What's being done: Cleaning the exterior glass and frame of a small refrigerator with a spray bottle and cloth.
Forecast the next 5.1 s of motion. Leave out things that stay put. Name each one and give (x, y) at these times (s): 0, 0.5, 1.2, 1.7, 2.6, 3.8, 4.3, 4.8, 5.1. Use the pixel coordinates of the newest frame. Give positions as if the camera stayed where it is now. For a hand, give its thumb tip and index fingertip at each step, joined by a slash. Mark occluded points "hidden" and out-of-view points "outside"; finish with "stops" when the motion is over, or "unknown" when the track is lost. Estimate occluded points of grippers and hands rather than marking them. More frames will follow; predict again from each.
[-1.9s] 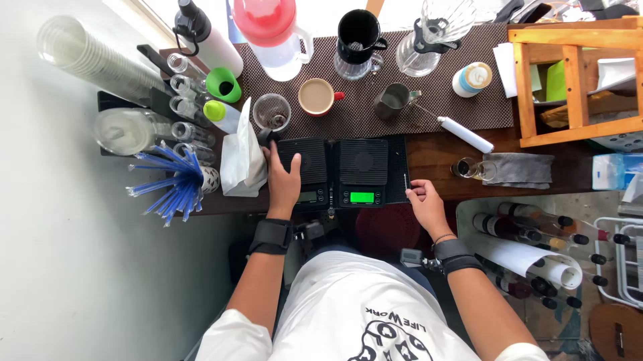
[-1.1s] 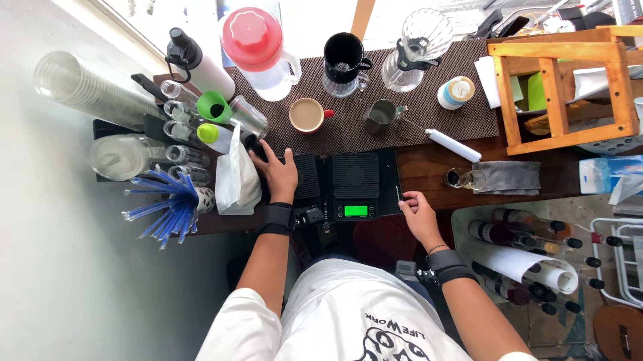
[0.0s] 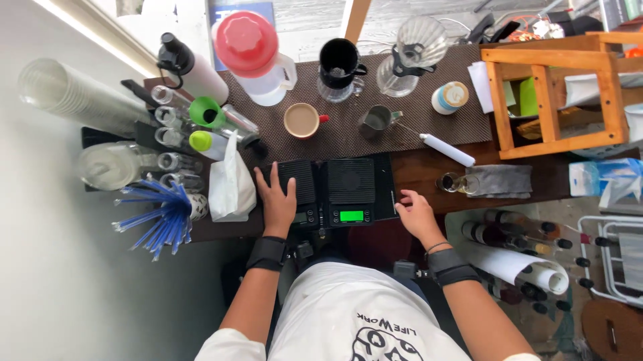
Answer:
white milk frother: (444, 148) (444, 148) (444, 148) (444, 148) (444, 146) (476, 110) (473, 103) (477, 111) (477, 111)
folded gray cloth: (498, 182) (498, 182) (498, 182) (503, 180) (535, 184) stops
left hand: (294, 180)/(274, 162) (292, 198)/(263, 186) (295, 206)/(263, 191) (293, 208)/(264, 190) (305, 238)/(294, 222) (285, 256)/(279, 243) (291, 254)/(284, 243) (284, 227)/(273, 215) (281, 209)/(265, 199)
right hand: (398, 205)/(403, 191) (395, 211)/(399, 196) (435, 200)/(436, 195) (473, 200)/(495, 173) (451, 153)/(452, 139) (472, 98)/(480, 83) (472, 102)/(482, 84) (432, 165)/(428, 156) (365, 192)/(370, 176)

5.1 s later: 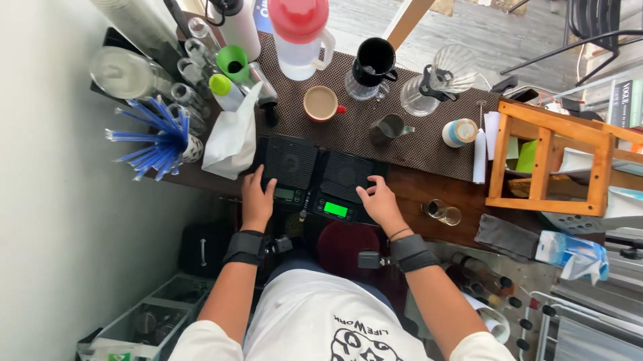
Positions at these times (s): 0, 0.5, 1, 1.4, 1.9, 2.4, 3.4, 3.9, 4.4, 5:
folded gray cloth: (507, 237) (507, 237) (507, 237) (507, 237) (507, 237) (507, 237) (507, 237) (507, 237) (498, 225) (462, 227)
shot glass of dark coffee: (433, 208) (433, 208) (433, 208) (433, 208) (437, 209) (414, 191) (410, 178) stops
shot glass of pale syrup: (450, 216) (450, 216) (450, 216) (450, 216) (450, 216) (450, 216) (419, 213) (400, 206) stops
left hand: (274, 179)/(262, 166) (272, 173)/(263, 161) (269, 181)/(260, 184) (275, 183)/(263, 189) (259, 171)/(263, 184) stops
right hand: (358, 191)/(367, 178) (352, 186)/(365, 167) (355, 196)/(366, 179) (372, 213)/(374, 201) (429, 217)/(451, 202) (406, 197)/(422, 184) (412, 215)/(431, 197) (406, 227)/(432, 208) (468, 226)/(494, 221) (444, 236)/(457, 223)

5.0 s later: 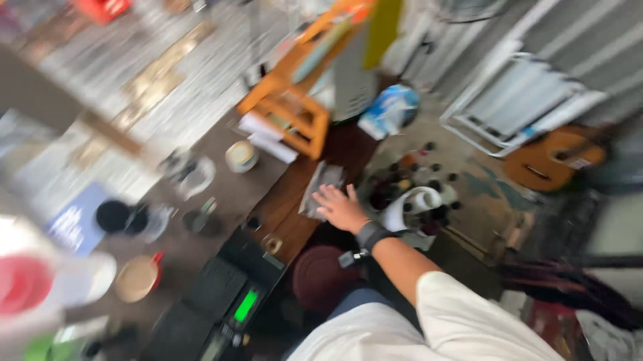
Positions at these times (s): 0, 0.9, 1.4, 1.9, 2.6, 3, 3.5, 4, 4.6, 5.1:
right hand: (319, 213)/(314, 195) (426, 243)/(418, 240) (505, 294)/(505, 292) (518, 345)/(512, 337) outside/(558, 358) outside outside outside unknown

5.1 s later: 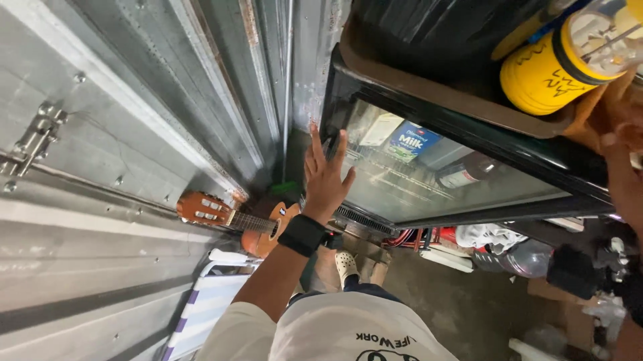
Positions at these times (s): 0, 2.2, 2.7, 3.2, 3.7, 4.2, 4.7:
orange cloth: (608, 110) (608, 110) (608, 110) (608, 110) (623, 100) outside (580, 204)
left hand: (351, 165)/(344, 134) (360, 110)/(329, 73) (364, 109)/(341, 76) (356, 119)/(336, 80) (359, 133)/(338, 88) (363, 138)/(344, 99) (382, 155)/(370, 129)

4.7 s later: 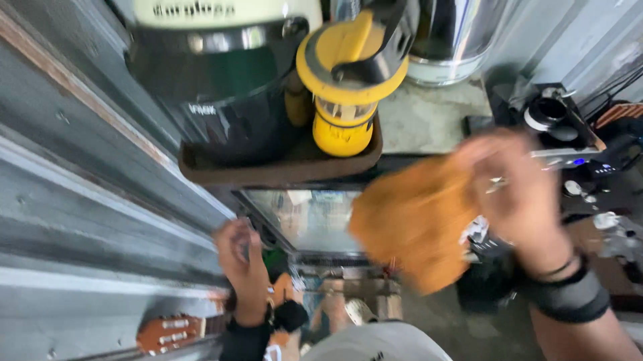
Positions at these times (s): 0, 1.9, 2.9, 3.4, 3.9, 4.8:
orange cloth: (417, 221) hidden (224, 277) (233, 299) (243, 353) (194, 360)
spray bottle of blue cleaner: hidden outside (569, 206) (414, 311) (452, 319) (370, 360)
right hand: (469, 176)/(473, 154) outside outside/(627, 195) (422, 300)/(418, 277) (470, 294)/(467, 278) (377, 320)/(377, 316)

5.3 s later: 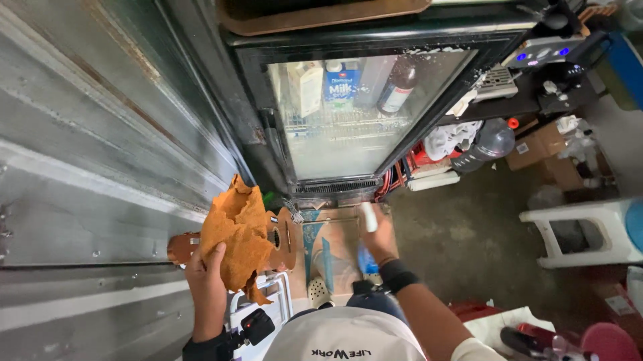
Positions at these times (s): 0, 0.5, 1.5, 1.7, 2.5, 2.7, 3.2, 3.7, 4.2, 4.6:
orange cloth: (237, 233) (245, 228) (222, 258) (217, 259) (219, 254) (213, 252) (234, 253) (255, 244) (306, 199) (417, 160)
spray bottle of blue cleaner: (369, 253) (397, 244) (332, 239) (334, 238) (322, 200) (377, 146) outside outside outside outside
left hand: (221, 246)/(223, 238) (227, 240)/(230, 232) (205, 269)/(206, 258) (200, 273)/(201, 262) (204, 269)/(207, 259) (197, 265)/(200, 253) (221, 265)/(220, 259) (243, 256)/(237, 246) (291, 208)/(293, 206) (397, 167)/(401, 147)
right hand: (364, 217)/(365, 207) (407, 206)/(409, 206) (318, 230)/(319, 225) (321, 232)/(321, 221) (315, 170)/(311, 162) (400, 107)/(410, 86) outside outside (522, 73)/(525, 45) (419, 167)/(416, 132)

